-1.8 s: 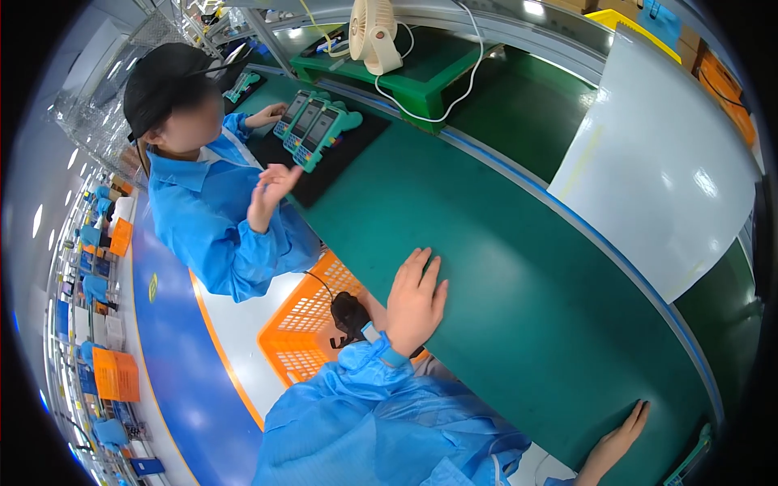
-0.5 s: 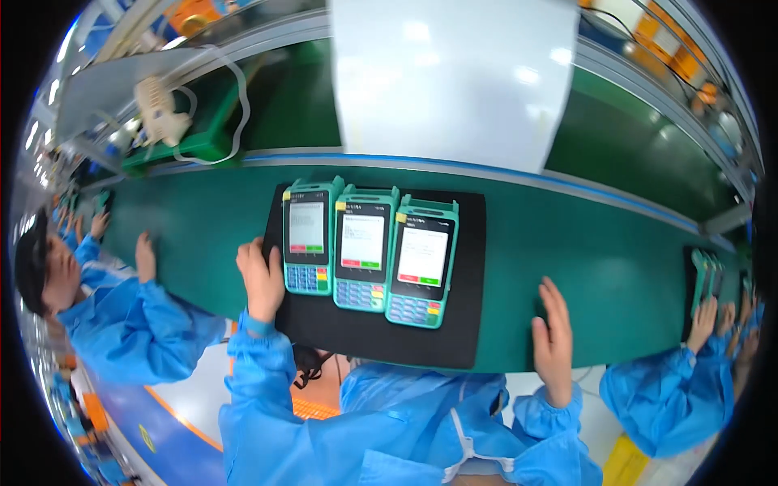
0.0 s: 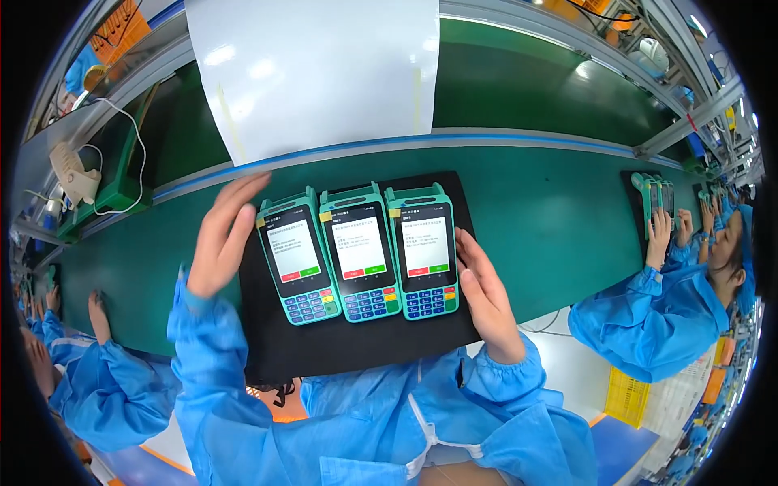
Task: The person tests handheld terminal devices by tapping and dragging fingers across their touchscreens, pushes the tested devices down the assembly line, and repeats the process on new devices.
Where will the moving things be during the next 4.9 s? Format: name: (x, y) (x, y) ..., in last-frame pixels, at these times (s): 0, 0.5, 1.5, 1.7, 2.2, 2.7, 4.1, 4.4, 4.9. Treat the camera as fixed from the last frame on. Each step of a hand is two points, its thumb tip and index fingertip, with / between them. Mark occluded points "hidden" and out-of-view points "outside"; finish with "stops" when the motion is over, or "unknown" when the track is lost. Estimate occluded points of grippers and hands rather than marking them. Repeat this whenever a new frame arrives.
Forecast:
teal handheld payment terminal: (424, 252) (424, 270) (414, 277) stops
left hand: (249, 206)/(265, 180) (298, 230)/(319, 206) (322, 359)/(320, 339) (311, 343)/(308, 323) (305, 347)/(302, 326) (372, 375)/(373, 363) (307, 340)/(308, 317) (307, 335)/(308, 312) (317, 326)/(310, 301)
right hand: (460, 272)/(460, 231) (448, 295)/(450, 249) (395, 335)/(376, 314) (399, 324)/(377, 305) (478, 312)/(467, 284) (457, 315)/(443, 286) (397, 331)/(378, 311) (396, 328)/(378, 304) (445, 299)/(428, 277)

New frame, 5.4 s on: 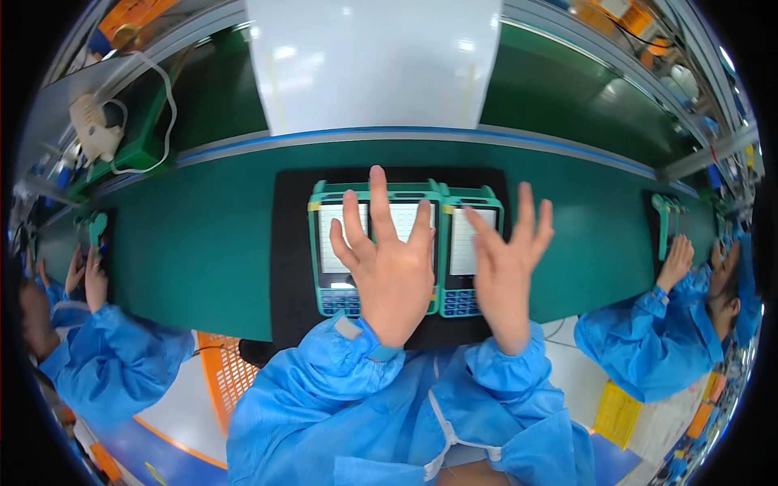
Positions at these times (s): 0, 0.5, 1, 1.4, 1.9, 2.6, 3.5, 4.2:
left hand: (419, 237)/(424, 212) (398, 256)/(404, 216) (401, 303)/(412, 271) (377, 308)/(396, 282) (404, 301)/(424, 280) (420, 268)/(420, 242) (402, 292)/(405, 267) (397, 294)/(402, 270)
right hand: (482, 241)/(469, 215) (523, 250)/(513, 225) (519, 295)/(509, 271) (501, 307)/(490, 283) (469, 298)/(456, 276) (470, 269)/(454, 246) (487, 284)/(472, 263) (499, 282)/(485, 258)

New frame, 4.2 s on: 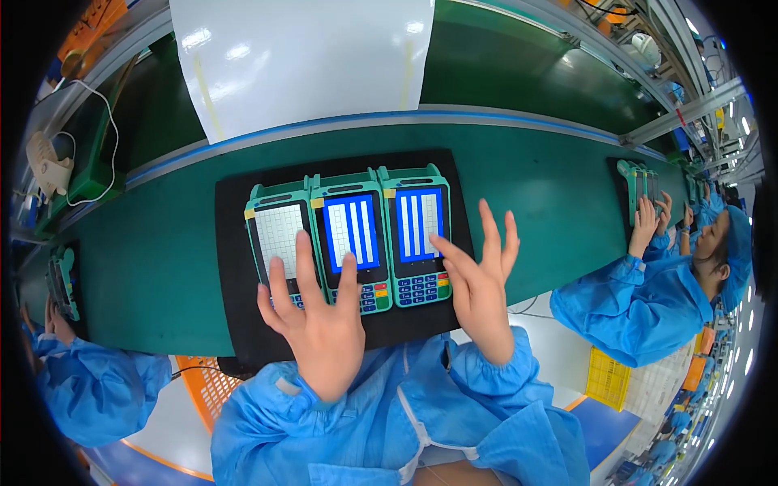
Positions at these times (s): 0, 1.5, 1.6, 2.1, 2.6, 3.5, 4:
black mat: (344, 255) (344, 255) (342, 256) (363, 249) (430, 233) (422, 235) (422, 235)
teal handheld payment terminal: (284, 252) (284, 252) (286, 256) (318, 243) (407, 221) stops
teal handheld payment terminal: (353, 243) (353, 243) (350, 247) (387, 236) (462, 215) stops
teal handheld payment terminal: (418, 236) (418, 236) (415, 239) (449, 229) (511, 211) (504, 213) (504, 213)
left hand: (344, 290)/(345, 265) (236, 280)/(223, 258) (222, 289)/(206, 274) (263, 275)/(243, 257) (344, 269)/(318, 239) unknown
right hand: (450, 265)/(431, 243) (474, 254)/(459, 239) (465, 252)/(451, 237) (484, 251)/(470, 229) (407, 205)/(392, 186) (431, 265)/(416, 243) (406, 217)/(386, 197)

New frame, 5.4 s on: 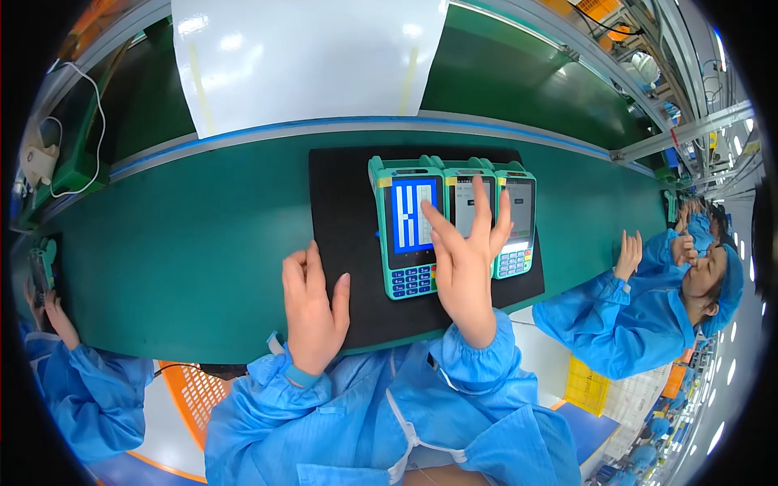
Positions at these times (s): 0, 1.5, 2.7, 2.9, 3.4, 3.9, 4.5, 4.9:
black mat: (428, 243) (438, 218) (411, 171) (406, 163) stops
teal handheld payment terminal: (411, 228) (446, 212) hidden hidden hidden hidden hidden hidden
teal handheld payment terminal: (468, 222) (491, 207) hidden hidden hidden hidden hidden hidden
teal handheld payment terminal: (514, 220) (529, 204) hidden hidden hidden hidden hidden hidden
black mat: hidden (39, 297) (127, 267) (140, 262) (175, 266) (239, 233) (240, 244) (240, 244)
teal handheld payment terminal: hidden hidden (98, 247) (98, 248) (140, 251) (206, 215) (164, 232) (159, 239)
teal handheld payment terminal: hidden hidden (123, 243) (126, 245) (164, 235) (227, 218) (190, 225) (186, 231)
teal handheld payment terminal: hidden hidden (168, 236) (171, 239) (203, 216) (257, 217) (250, 220) (240, 227)
left hand: (340, 279)/(314, 244) (286, 279)/(286, 260) (215, 323)/(209, 320) (179, 330)/(176, 318) (236, 303)/(230, 284) (296, 307)/(285, 302) (137, 244)/(147, 224) (140, 252)/(152, 232)
right hand: (436, 234)/(420, 211) (384, 278)/(362, 242) (515, 212)/(503, 179) (503, 243)/(493, 206) (392, 253)/(390, 224) (324, 223)/(328, 208) (269, 211)/(272, 192) (259, 225)/(263, 202)

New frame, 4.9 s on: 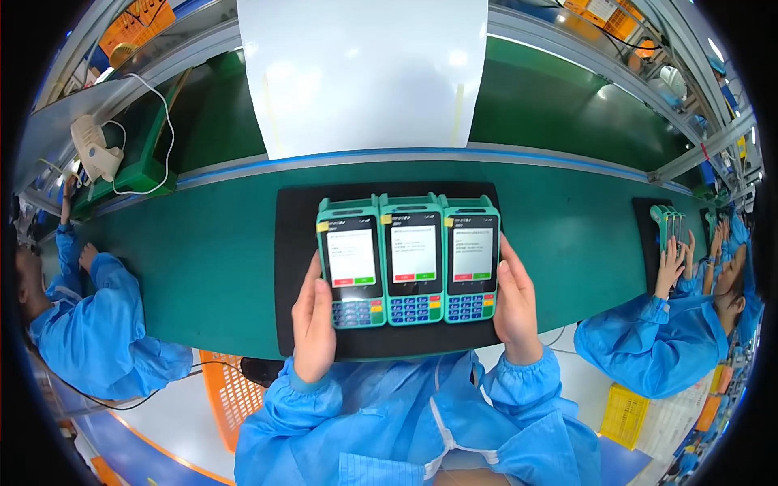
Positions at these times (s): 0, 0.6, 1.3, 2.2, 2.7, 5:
left hand: (318, 279)/(323, 248) (412, 311)/(415, 296) (373, 310)/(372, 293) (388, 316)/(383, 290) (415, 311)/(422, 295) (425, 252)/(434, 227)
right hand: (503, 261)/(495, 233) (485, 272)/(491, 232) (496, 267)/(496, 233) (491, 291)/(482, 268) (491, 294)/(482, 278) (461, 250)/(448, 228)

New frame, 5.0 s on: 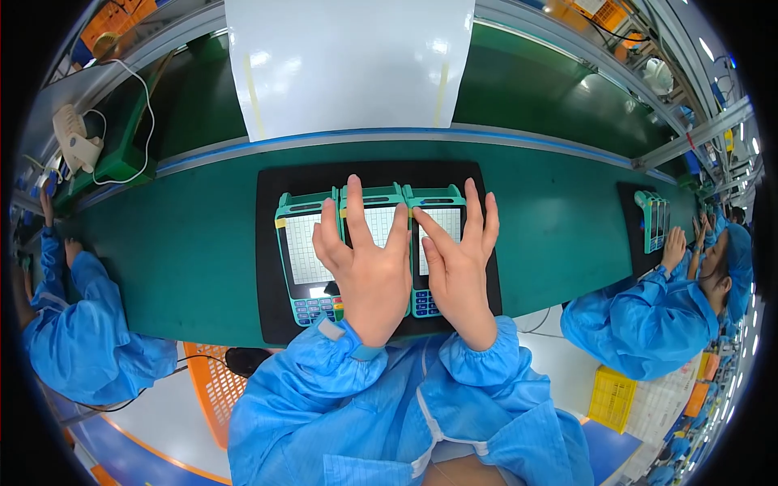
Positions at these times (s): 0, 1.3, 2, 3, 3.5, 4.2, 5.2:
left hand: (391, 243)/(401, 216) (376, 304)/(391, 282) (382, 275)/(391, 248) (368, 276)/(376, 254) (360, 308)/(367, 287) (356, 302)/(363, 279) (265, 272)/(252, 257)
right hand: (430, 241)/(416, 217) (436, 300)/(420, 277) (439, 277)/(421, 256) (459, 258)/(440, 239) (465, 295)/(448, 276) (471, 285)/(454, 266) (476, 268)/(465, 259)

